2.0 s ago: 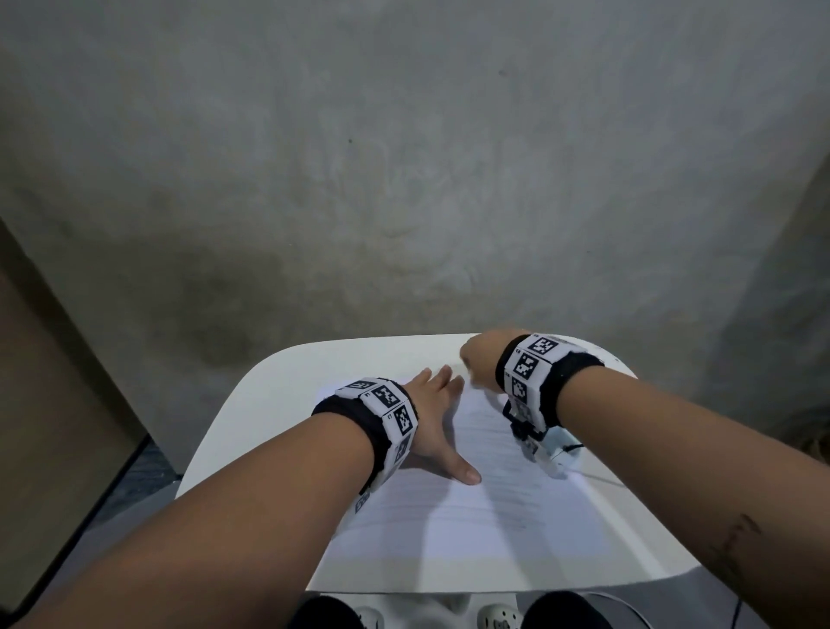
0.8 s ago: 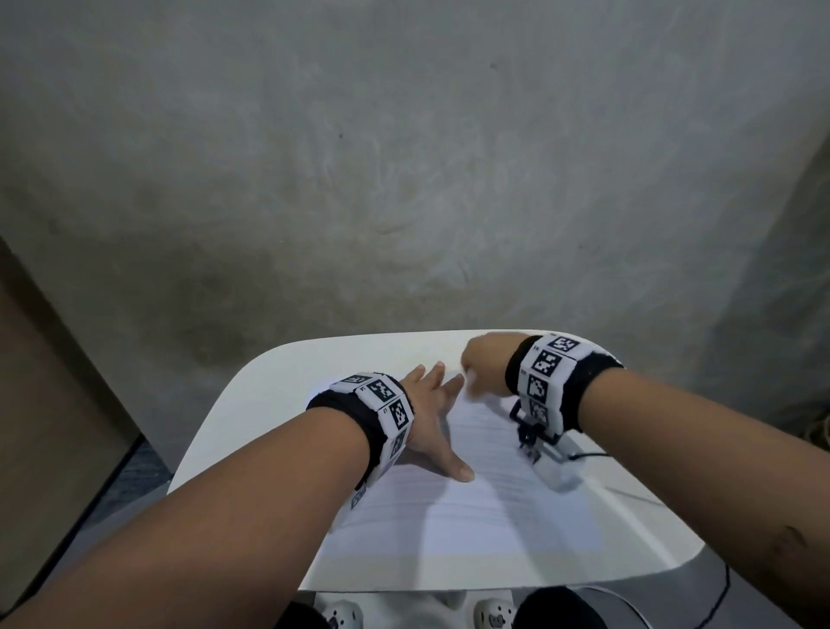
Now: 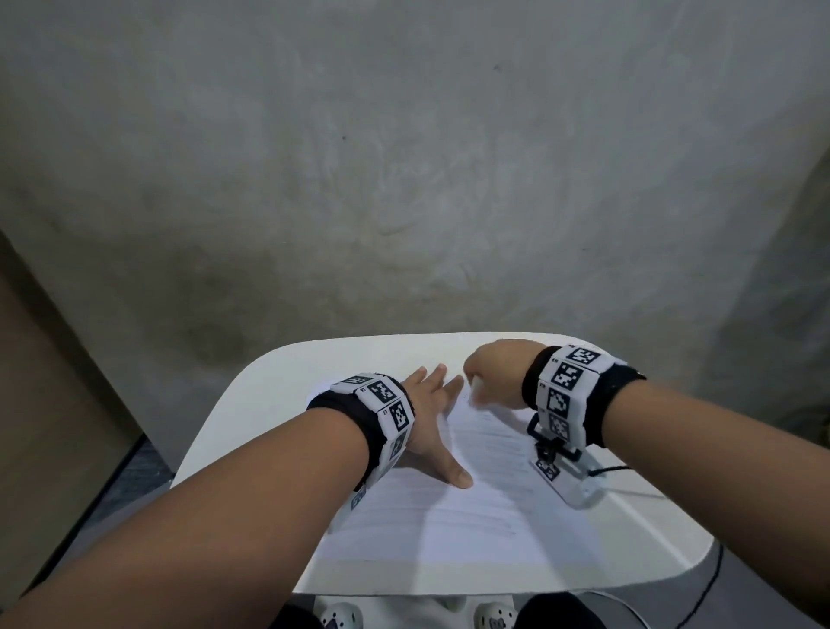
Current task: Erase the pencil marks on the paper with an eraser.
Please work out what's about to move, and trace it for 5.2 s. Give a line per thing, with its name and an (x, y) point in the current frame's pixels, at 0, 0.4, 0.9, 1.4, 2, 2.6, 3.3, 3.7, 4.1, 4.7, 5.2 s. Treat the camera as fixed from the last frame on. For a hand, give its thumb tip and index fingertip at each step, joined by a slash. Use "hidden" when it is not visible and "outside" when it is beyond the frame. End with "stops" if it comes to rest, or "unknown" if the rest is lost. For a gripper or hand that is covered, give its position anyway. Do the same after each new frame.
small white eraser: (475, 403) (469, 386) (485, 402) (522, 410) (474, 382) (514, 395) (460, 406) (461, 407) (476, 399) (508, 382) hidden
left hand: (464, 484)/(461, 373) (474, 472)/(457, 369) (474, 474)/(457, 370) (471, 474)/(456, 371) (471, 474)/(455, 373) (471, 475)/(456, 372) (473, 472)/(466, 374) (471, 474)/(462, 372) (471, 475)/(456, 372) (472, 477)/(452, 372) (497, 462)/(461, 379)
right hand: (480, 394)/(487, 392) (476, 381)/(478, 389) (496, 403)/(498, 405) (533, 402)/(534, 408) (488, 371)/(499, 374) (530, 395)/(521, 399) (469, 397)/(474, 405) (470, 395)/(474, 402) (497, 393)/(501, 399) (524, 383)/(525, 384) (525, 390)/(527, 393)

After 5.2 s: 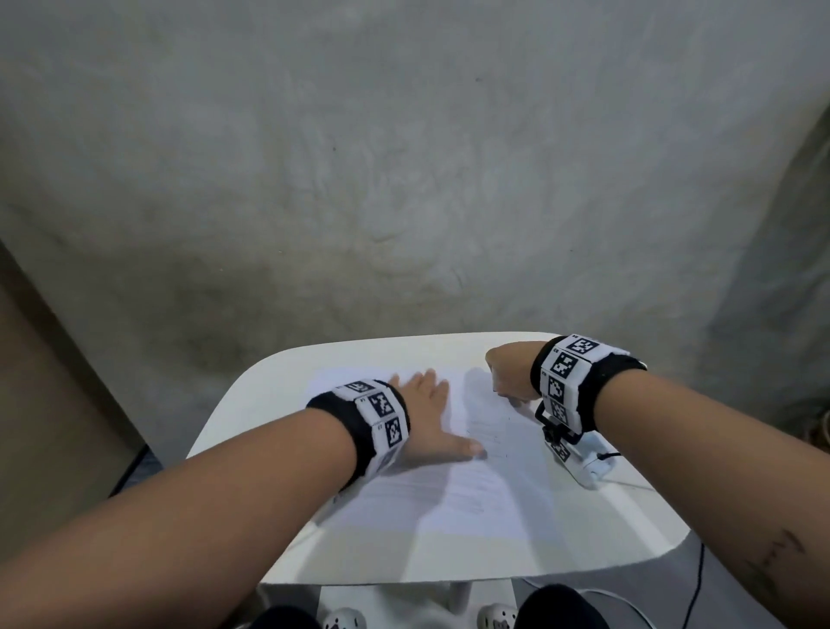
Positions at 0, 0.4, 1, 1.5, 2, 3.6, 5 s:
small white eraser: hidden hidden hidden hidden hidden (492, 387) (488, 418)
left hand: (486, 455)/(452, 378) (434, 455)/(410, 365) (446, 464)/(409, 374) (446, 466)/(409, 375) (446, 467)/(408, 376) (450, 488)/(453, 381) (455, 484)/(453, 378)
right hand: (514, 387)/(516, 389) (514, 386)/(514, 391) (452, 390)/(465, 379) (449, 386)/(466, 378) (482, 384)/(491, 372) (498, 389)/(499, 378) (492, 414)/(489, 407)

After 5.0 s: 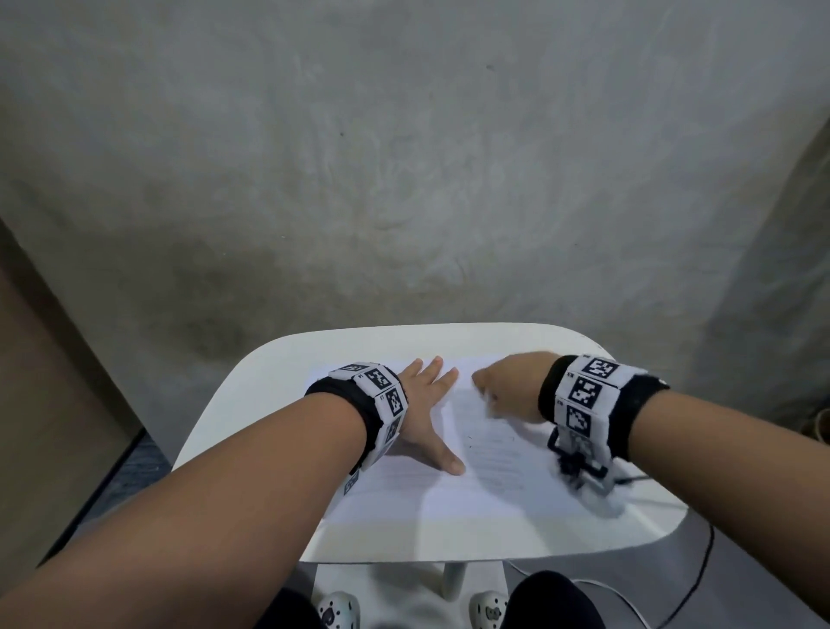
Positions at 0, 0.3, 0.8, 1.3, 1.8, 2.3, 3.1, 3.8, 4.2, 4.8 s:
small white eraser: (490, 407) (501, 394) (488, 401) (477, 413) (491, 387) (492, 417) (496, 432) (507, 438) (497, 451) (519, 430)
left hand: (456, 471)/(455, 368) (454, 472)/(455, 368) (454, 470)/(454, 367) (455, 468)/(453, 365) (461, 478)/(480, 375) stops
right hand: (494, 403)/(491, 397) (507, 399)/(498, 395) (489, 403)/(490, 399) (484, 413)/(481, 404) (499, 386)/(499, 384) (497, 418)/(492, 407) (507, 439)/(500, 432) (514, 435)/(506, 428) (502, 454)/(492, 446) (521, 440)/(519, 433)

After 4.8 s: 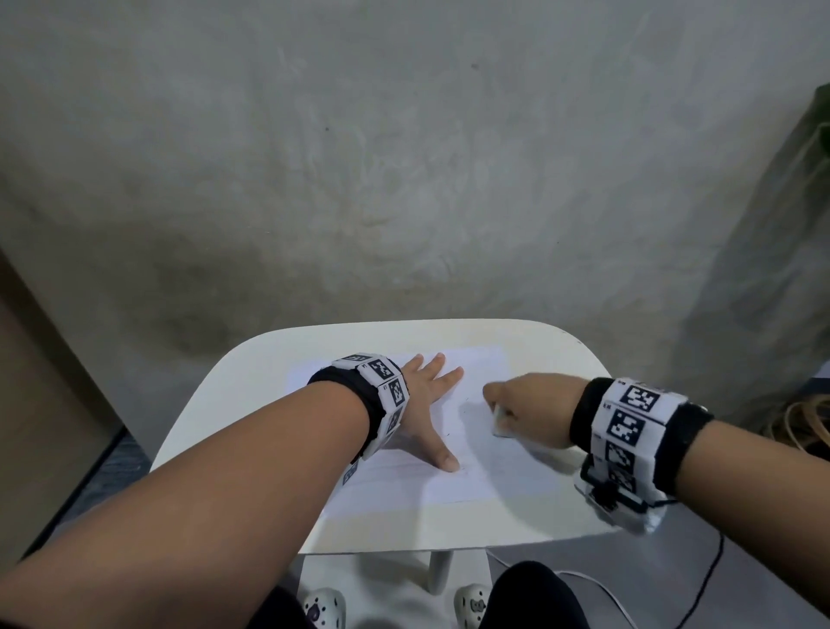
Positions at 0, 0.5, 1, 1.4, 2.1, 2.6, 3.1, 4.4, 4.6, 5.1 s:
small white eraser: (501, 423) (496, 430) (486, 465) (494, 469) (486, 429) (483, 454) (488, 422) (506, 358) (491, 373) (471, 380)
left hand: (449, 469)/(460, 367) (446, 469)/(458, 366) (446, 469)/(459, 367) (446, 471)/(458, 368) (446, 473)/(459, 369) (447, 474)/(460, 371) (451, 475)/(465, 371) (454, 461)/(468, 365) (437, 455)/(452, 353) (419, 472)/(444, 371)
right hand: (502, 432)/(500, 425) (499, 437)/(497, 434) (518, 482)/(494, 468) (513, 472)/(499, 472) (492, 430)/(489, 423) (488, 457)/(480, 453) (496, 430)/(489, 420) (502, 369)/(493, 373) (484, 375)/(475, 370) (477, 380)/(464, 379)

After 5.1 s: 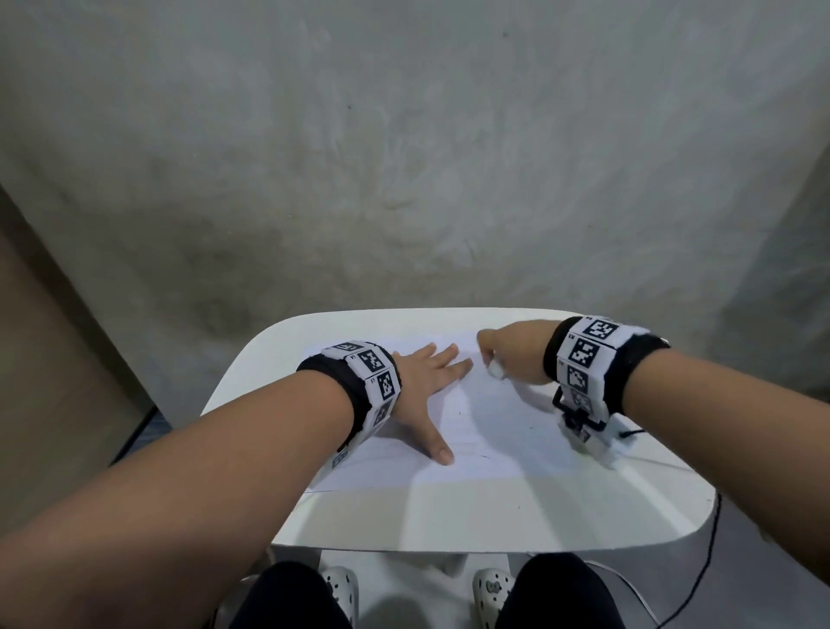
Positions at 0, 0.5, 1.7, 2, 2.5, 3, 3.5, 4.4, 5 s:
small white eraser: (497, 368) (464, 428) (490, 419) (496, 418) (508, 422) (486, 381) hidden hidden hidden
left hand: (442, 460)/(468, 358) (442, 458)/(467, 357) (442, 462)/(465, 357) (442, 461)/(465, 358) (443, 463)/(464, 359) (448, 462)/(472, 355) (434, 471)/(459, 362) stops
right hand: (503, 368)/(490, 368) (489, 427)/(458, 415) (508, 428)/(483, 417) (519, 431)/(492, 416) (532, 424)/(502, 423) (491, 376)/(485, 373) (469, 408)/(478, 410) (471, 437)/(476, 433) (451, 422)/(444, 406)

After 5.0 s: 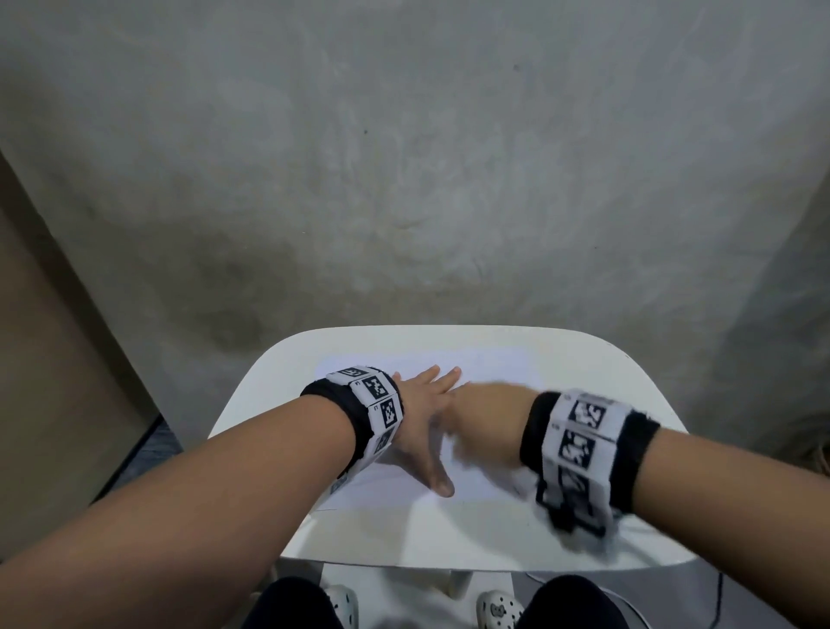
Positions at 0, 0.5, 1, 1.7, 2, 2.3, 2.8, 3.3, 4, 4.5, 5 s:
small white eraser: hidden (485, 401) (444, 464) (470, 459) (480, 467) (459, 453) (481, 392) (481, 385) (482, 377) (466, 383) (430, 415)
left hand: (442, 493)/(471, 378) (443, 493)/(471, 382) (423, 494)/(446, 378) (422, 496)/(445, 380) (425, 495)/(446, 379) (422, 497)/(448, 379) (418, 499)/(449, 381) (419, 498)/(450, 380) (420, 490)/(439, 376) (412, 485)/(425, 373) (412, 488)/(428, 376)
right hand: (461, 440)/(454, 423) (489, 399)/(496, 398) (464, 466)/(450, 449) (473, 453)/(476, 451) (481, 462)/(483, 460) (469, 447)/(466, 440) (484, 396)/(484, 389) (455, 400)/(449, 395) (495, 374)/(498, 374) (474, 383)/(477, 384) (437, 412)/(429, 404)

